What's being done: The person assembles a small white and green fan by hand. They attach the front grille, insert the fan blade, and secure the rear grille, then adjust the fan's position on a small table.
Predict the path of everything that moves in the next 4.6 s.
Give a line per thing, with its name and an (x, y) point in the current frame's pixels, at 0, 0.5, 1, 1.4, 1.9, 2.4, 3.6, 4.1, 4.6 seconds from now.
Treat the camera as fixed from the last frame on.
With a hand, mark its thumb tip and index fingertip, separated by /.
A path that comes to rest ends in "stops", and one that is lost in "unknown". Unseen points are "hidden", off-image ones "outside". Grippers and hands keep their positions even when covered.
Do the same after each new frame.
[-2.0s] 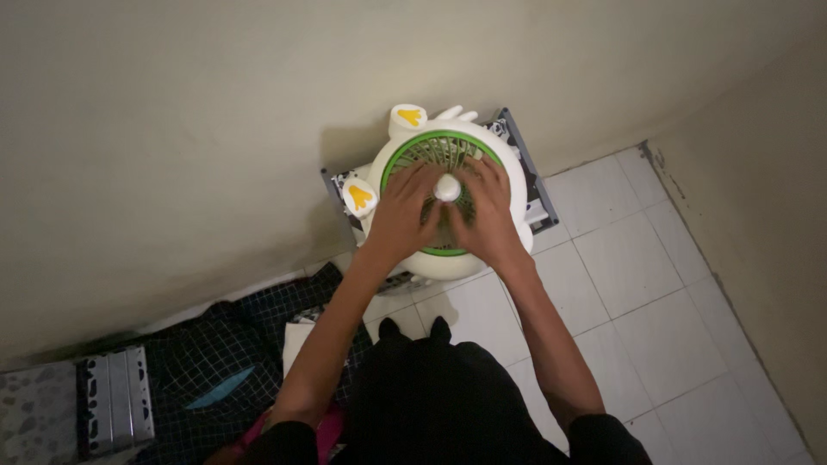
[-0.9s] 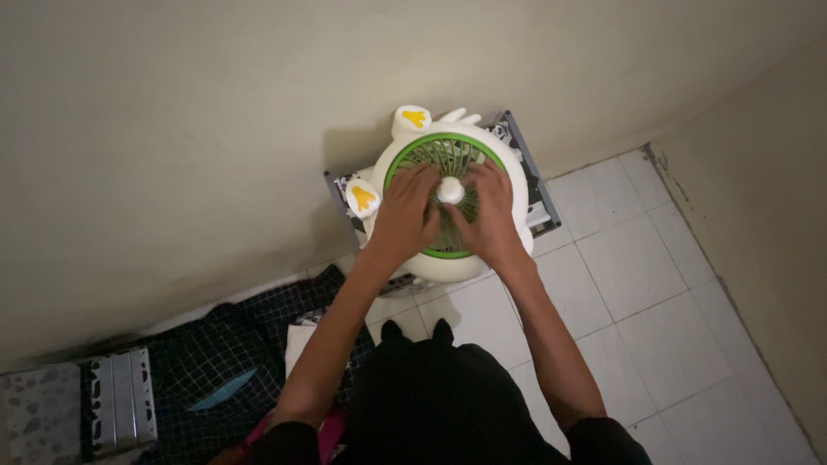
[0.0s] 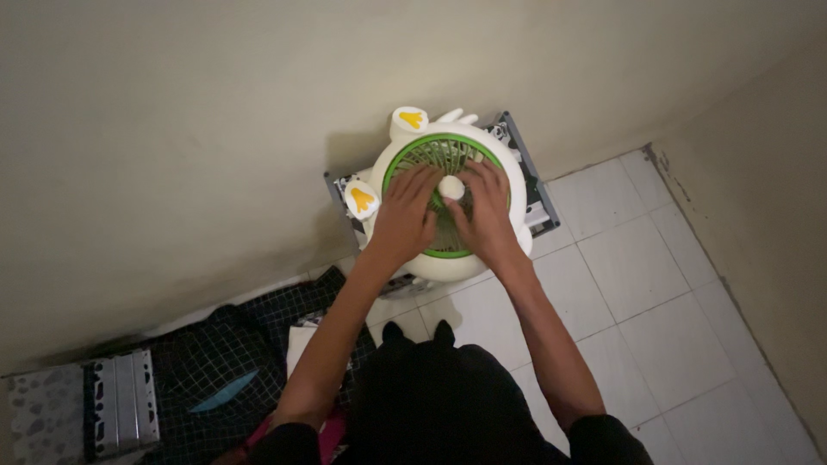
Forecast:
white fan front housing with green grille: (447, 196) (445, 193) (446, 194) (447, 194) (448, 191) (427, 176) (397, 199) (391, 197) (396, 202)
small round white fan cap: (451, 187) (493, 171) (477, 179) (459, 188) (501, 191) (544, 193) (498, 251) (488, 263) (496, 253)
left hand: (429, 214)/(438, 172) (451, 254)/(437, 185) (438, 294)/(451, 214) (432, 286)/(450, 235) (431, 255)/(443, 240) (405, 248)/(414, 232) (383, 265)/(388, 254) (381, 265)/(385, 250) (386, 267)/(390, 255)
right hand: (449, 203)/(459, 174) (488, 187)/(500, 160) (472, 196)/(485, 162) (457, 206)/(462, 171) (498, 187)/(494, 180) (541, 182)/(534, 178) (482, 243)/(487, 245) (484, 251)/(480, 249) (489, 245)/(487, 242)

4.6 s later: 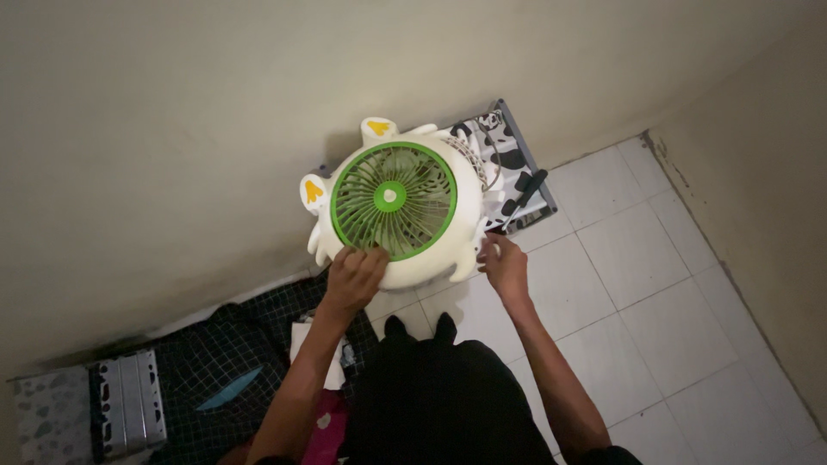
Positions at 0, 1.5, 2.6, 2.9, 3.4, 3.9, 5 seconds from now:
white fan front housing with green grille: (392, 199) (482, 171) (486, 165) stops
small round white fan cap: (494, 249) (507, 194) (503, 155) stops
cream rear fan grille with blade: (472, 165) (472, 165) (472, 165) (472, 165) (415, 209) (418, 207) (409, 211)
left hand: (383, 265)/(386, 252) (462, 222)/(478, 206) (445, 205)/(441, 168) (449, 207)/(459, 176) (413, 185)/(409, 156) (403, 200)/(404, 175) (373, 206)/(393, 186)
right hand: (486, 242)/(485, 238) (509, 208)/(499, 179) (503, 160)/(504, 142) (500, 158)/(502, 141) (495, 155)/(511, 154) (497, 170)/(508, 139) (508, 162)/(511, 137)

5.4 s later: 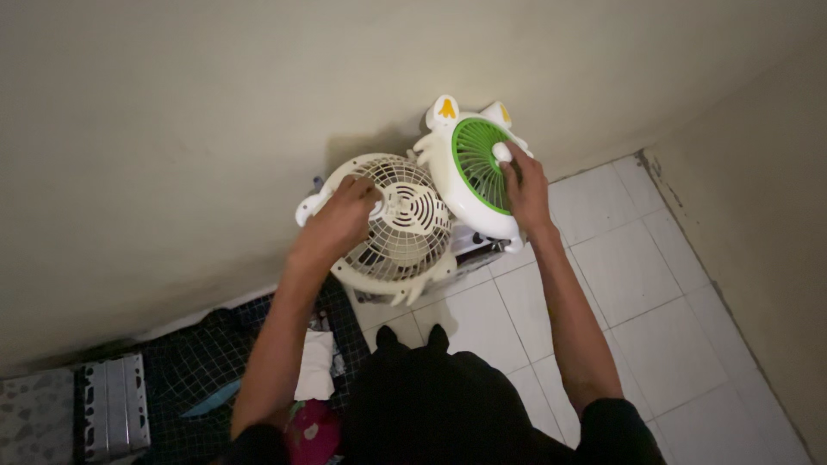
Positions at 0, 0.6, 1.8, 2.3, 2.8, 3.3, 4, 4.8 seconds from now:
small round white fan cap: (501, 152) (494, 162) (470, 170) (467, 167) (467, 167) (468, 166) (468, 166) hidden
cream rear fan grille with blade: (390, 220) (366, 227) (339, 226) (408, 209) (418, 222) (416, 233) (417, 216) (436, 206)
left hand: (355, 214)/(378, 198) (335, 223)/(354, 205) (375, 222)/(385, 210) (468, 229)/(475, 218) (486, 193)/(499, 164) (462, 115)/(470, 57) (354, 110)/(392, 69) (412, 222)/(419, 190)
right hand: (505, 165)/(508, 144) (497, 174)/(498, 153) (475, 187)/(477, 160) (466, 204)/(470, 169) (472, 220)/(468, 188) (384, 271)/(409, 194) (409, 236)/(447, 187) (499, 199)/(502, 190)

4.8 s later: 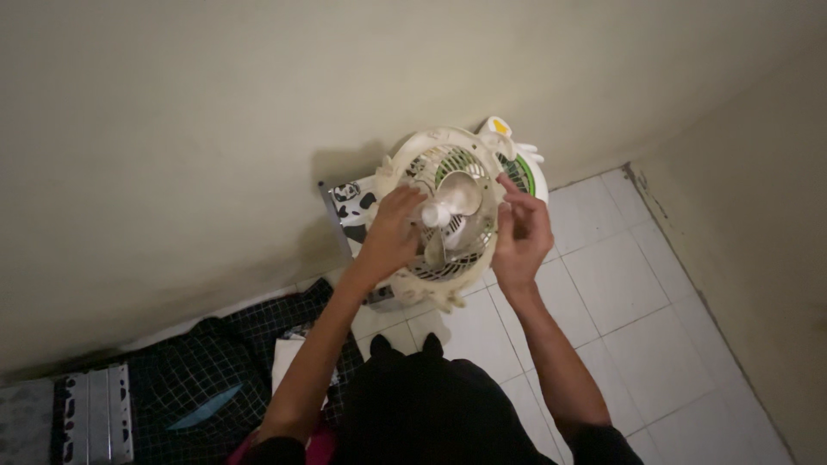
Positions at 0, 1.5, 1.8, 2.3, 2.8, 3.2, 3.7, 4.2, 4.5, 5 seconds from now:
cream rear fan grille with blade: (442, 213) (429, 220) (416, 213) (421, 213) (429, 212) stops
left hand: (416, 229)/(423, 197) (430, 233)/(421, 204) (416, 226)/(408, 199) (420, 234)/(415, 201) (428, 254)/(414, 209) (427, 244)/(418, 203) (432, 251)/(422, 207) (432, 267)/(418, 208) (424, 270)/(430, 217) (436, 249)/(428, 209)
right hand: (504, 207)/(507, 199) (499, 204)/(510, 199) (511, 205)/(498, 196) (465, 212)/(464, 201) (440, 226)/(442, 207) (427, 235)/(427, 202) (430, 230)/(428, 204) (435, 231)/(423, 202) (437, 230)/(421, 203) (437, 238)/(440, 207)

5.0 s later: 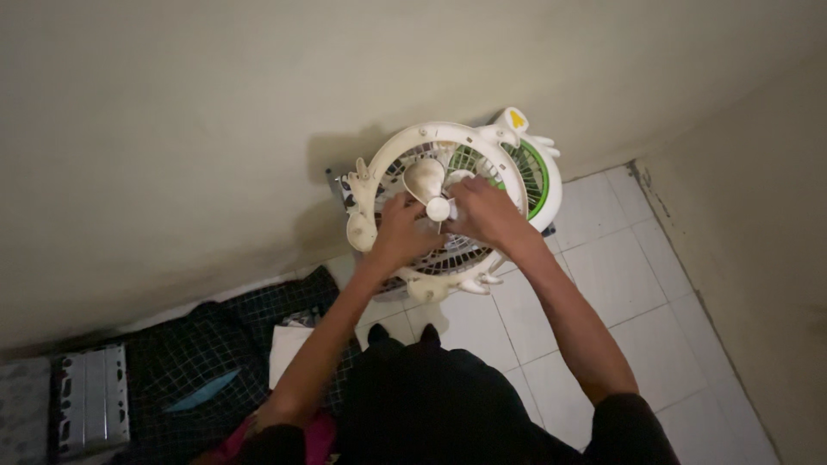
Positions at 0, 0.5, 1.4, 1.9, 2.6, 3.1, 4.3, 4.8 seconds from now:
left hand: (444, 242)/(438, 200) (442, 241)/(433, 197) (445, 242)/(443, 200) (441, 234)/(423, 193) (421, 227)/(439, 190) (431, 223)/(430, 193) (371, 223)/(372, 180) (415, 234)/(432, 208)
right hand: (447, 230)/(451, 199) (444, 230)/(454, 209) (443, 247)/(444, 229) (437, 238)/(441, 213) (516, 190)/(516, 187) (493, 206)/(482, 196) (469, 216)/(472, 196) (464, 217)/(468, 194)

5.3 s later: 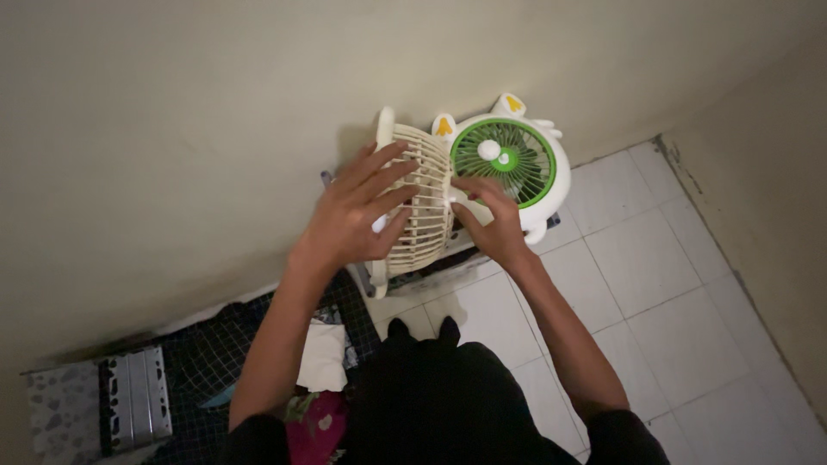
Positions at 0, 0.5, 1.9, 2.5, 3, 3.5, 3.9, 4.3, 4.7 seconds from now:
white fan front housing with green grille: (504, 164) (504, 164) (502, 166) (494, 170) (496, 169) (488, 173) (490, 173) (486, 176) (487, 179)
cream rear fan grille with blade: (412, 201) (408, 198) (403, 197) (395, 200) (389, 196) (394, 186) (390, 184) (370, 188) (370, 188)
left hand: (407, 207)/(415, 192) (393, 203)/(405, 194) (369, 202)/(368, 199) (353, 201)/(353, 200) (337, 182)/(339, 182) (356, 177)/(345, 166) (361, 187)/(343, 159) (396, 207)/(390, 185) (443, 209)/(445, 182)
right hand: (455, 207)/(455, 182) (453, 197)/(453, 182) (516, 207)/(526, 188) (544, 203)/(571, 200) (537, 199)/(534, 196) (522, 208)/(538, 211) (511, 215)/(538, 189) (490, 194)/(490, 173) (474, 172)/(475, 145)

